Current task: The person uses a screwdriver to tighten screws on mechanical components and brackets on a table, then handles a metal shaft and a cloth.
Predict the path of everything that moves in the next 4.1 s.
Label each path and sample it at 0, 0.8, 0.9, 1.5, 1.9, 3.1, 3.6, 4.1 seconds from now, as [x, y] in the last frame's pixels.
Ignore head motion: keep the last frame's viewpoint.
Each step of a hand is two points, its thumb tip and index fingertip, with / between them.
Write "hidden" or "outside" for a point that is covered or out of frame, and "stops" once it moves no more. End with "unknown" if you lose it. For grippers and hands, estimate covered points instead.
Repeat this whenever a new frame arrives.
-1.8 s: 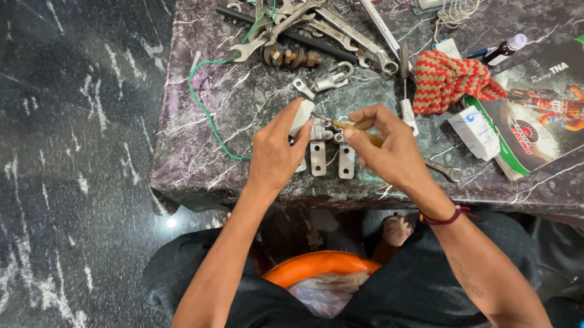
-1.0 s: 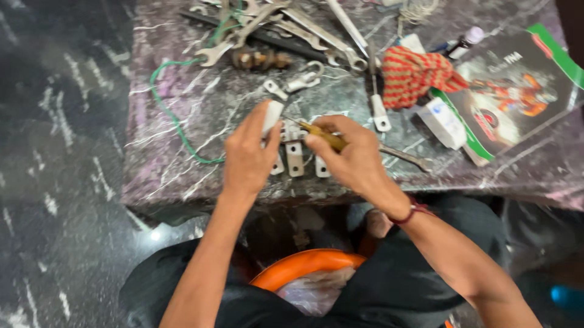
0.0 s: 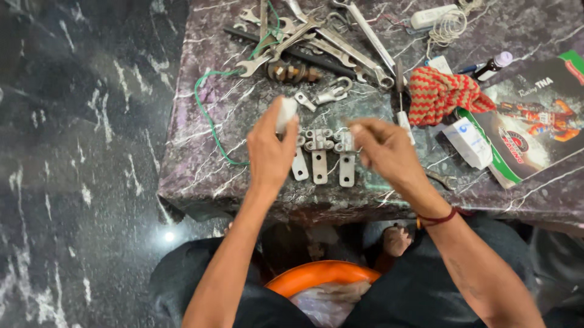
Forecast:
white plastic connector with green wire: [287, 113] hidden hidden hidden [269, 116] stops
yellow-handled screwdriver: [358, 130] [382, 136] stops
rusty bolt with nut and washers: [304, 74] [304, 74] [304, 74] [347, 77] [334, 107] [332, 92] [329, 101] [323, 97]
left hand: [295, 116]/[281, 95] [327, 116]/[324, 119] [326, 117]/[328, 117] [320, 111]/[321, 93] [324, 124]/[329, 110] [322, 104]/[323, 104] [325, 106]/[328, 107] [319, 107]/[323, 109]
right hand: [357, 132]/[351, 129] [384, 129]/[386, 120] [375, 107]/[376, 93] [355, 95]/[351, 97] [358, 106]/[346, 116] [346, 117]/[343, 104] [349, 107]/[342, 120] [346, 112]/[339, 106]

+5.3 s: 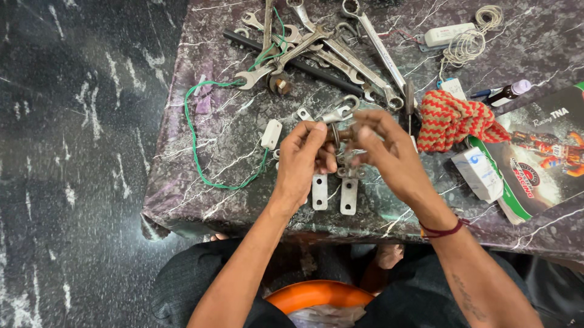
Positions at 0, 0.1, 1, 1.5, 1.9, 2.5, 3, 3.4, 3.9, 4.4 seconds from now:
rusty bolt with nut and washers: [338, 136] [339, 137] [338, 140] [339, 143] [356, 158] [337, 147] [338, 147] [339, 148] [353, 157] [334, 146]
left hand: [319, 126]/[328, 137] [323, 128]/[329, 138] [324, 132]/[329, 141] [331, 137]/[329, 138] [349, 149]/[338, 157] [319, 132]/[320, 148] [322, 133]/[322, 149] [322, 133]/[322, 149] [337, 144]/[335, 159] [311, 128]/[325, 153]
right hand: [360, 136]/[352, 123] [357, 133]/[350, 124] [359, 138]/[347, 134] [364, 132]/[349, 141] [381, 127]/[371, 163] [349, 146]/[342, 134] [365, 135]/[347, 144] [368, 135]/[350, 136] [375, 130]/[368, 163] [351, 154]/[357, 130]

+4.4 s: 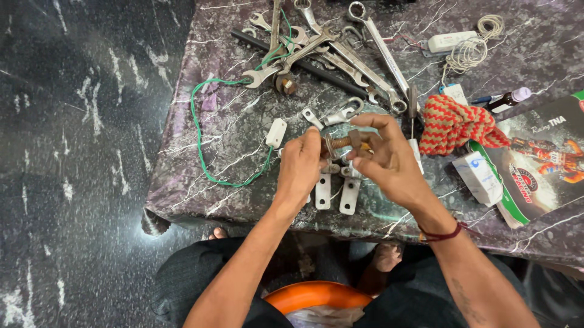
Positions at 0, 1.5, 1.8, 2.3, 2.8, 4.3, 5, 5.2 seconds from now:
rusty bolt with nut and washers: [335, 145] [336, 148] [336, 147] [336, 147] [335, 146] [327, 157] [330, 158] [355, 165]
left hand: [312, 126]/[326, 152] [317, 128]/[324, 156] [316, 127]/[322, 155] [318, 127]/[320, 149] [315, 127]/[316, 149] [331, 164]/[318, 154] [340, 166]/[338, 156] [363, 180]/[358, 168]
right hand: [353, 153]/[358, 129] [362, 139]/[346, 141] [367, 140]/[354, 134] [362, 135]/[344, 139] [361, 148]/[349, 141] [366, 163]/[380, 168] [388, 161]/[386, 151] [376, 155]/[362, 150]

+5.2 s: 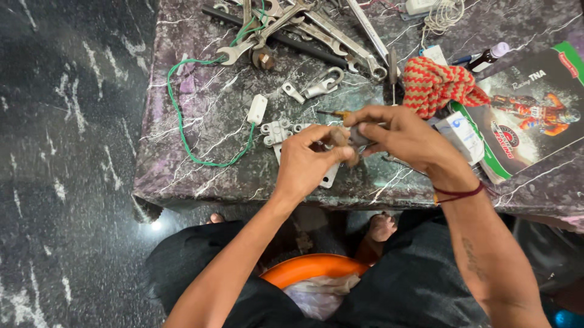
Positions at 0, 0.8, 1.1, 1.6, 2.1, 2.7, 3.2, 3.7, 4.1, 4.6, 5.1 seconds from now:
white plastic connector with green wire: [257, 109] [257, 109] [257, 109] [257, 109] [257, 109] [257, 109] [257, 109] [257, 109] [263, 114] [249, 154] [251, 157]
rusty bolt with nut and washers: [339, 138] [364, 127] [362, 137] hidden hidden hidden hidden [354, 127] stops
silver metal clamp bracket: [275, 138] [275, 138] [275, 138] [275, 135] [238, 93] [213, 101] stops
silver metal clamp bracket: [301, 154] [301, 154] [301, 154] [301, 154] [301, 154] [301, 154] [301, 154] [300, 150] [299, 152] [279, 115] [261, 111]
silver metal clamp bracket: [330, 173] [330, 173] [330, 173] [322, 166] [331, 136] [312, 126] [269, 92] [247, 98] stops
left hand: [348, 152]/[343, 141] [343, 166]/[328, 133] [327, 155]/[316, 129] [292, 166]/[291, 132] [248, 124]/[251, 87] [279, 113]/[276, 90] [270, 104]/[257, 78] [245, 110]/[236, 88] [267, 127]/[258, 122] [238, 158]/[240, 149] [248, 172]/[240, 149]
right hand: [359, 127]/[346, 123] [358, 136]/[369, 131] [359, 129]/[365, 119] [327, 156]/[339, 130] [339, 127]/[345, 114] [321, 119]/[332, 90] [307, 113]/[318, 81] [298, 149]/[305, 120] [300, 150]/[303, 119] [285, 112]/[294, 85] [264, 110]/[276, 84]

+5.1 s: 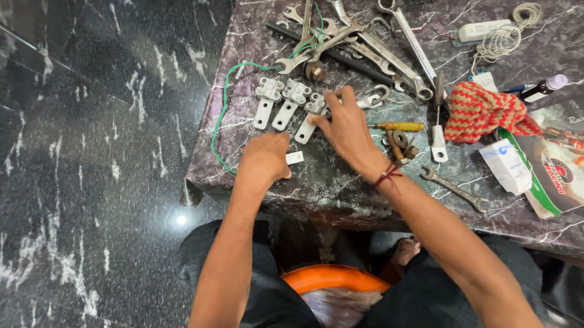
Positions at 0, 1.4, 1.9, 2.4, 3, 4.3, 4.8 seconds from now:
rusty bolt with nut and washers: [315, 72] [365, 143] stops
left hand: [285, 173]/[281, 150] [356, 155]/[362, 132] [363, 153]/[358, 135] [354, 139]/[357, 147] stops
right hand: [311, 116]/[326, 95] [374, 163]/[364, 160] [386, 143]/[375, 148] [375, 153]/[375, 140] [378, 162]/[380, 142] [380, 160]/[378, 143] [383, 160]/[381, 141]

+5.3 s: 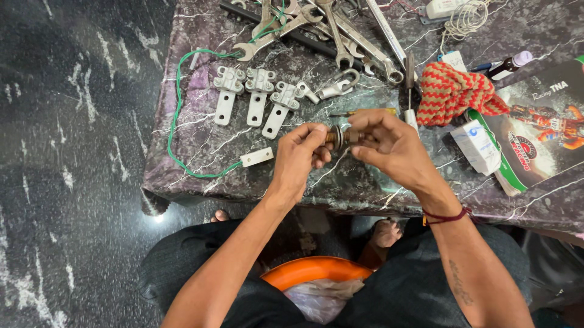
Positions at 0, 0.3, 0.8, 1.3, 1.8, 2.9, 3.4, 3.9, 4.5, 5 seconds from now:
right hand: [357, 148]/[356, 125] [354, 142]/[350, 128] [354, 148]/[355, 127] [356, 141]/[356, 122] [364, 135]/[356, 120] [359, 138]/[352, 128] [360, 142]/[356, 124] [366, 139]/[362, 119] [364, 128]/[349, 127] [364, 127]/[351, 129]

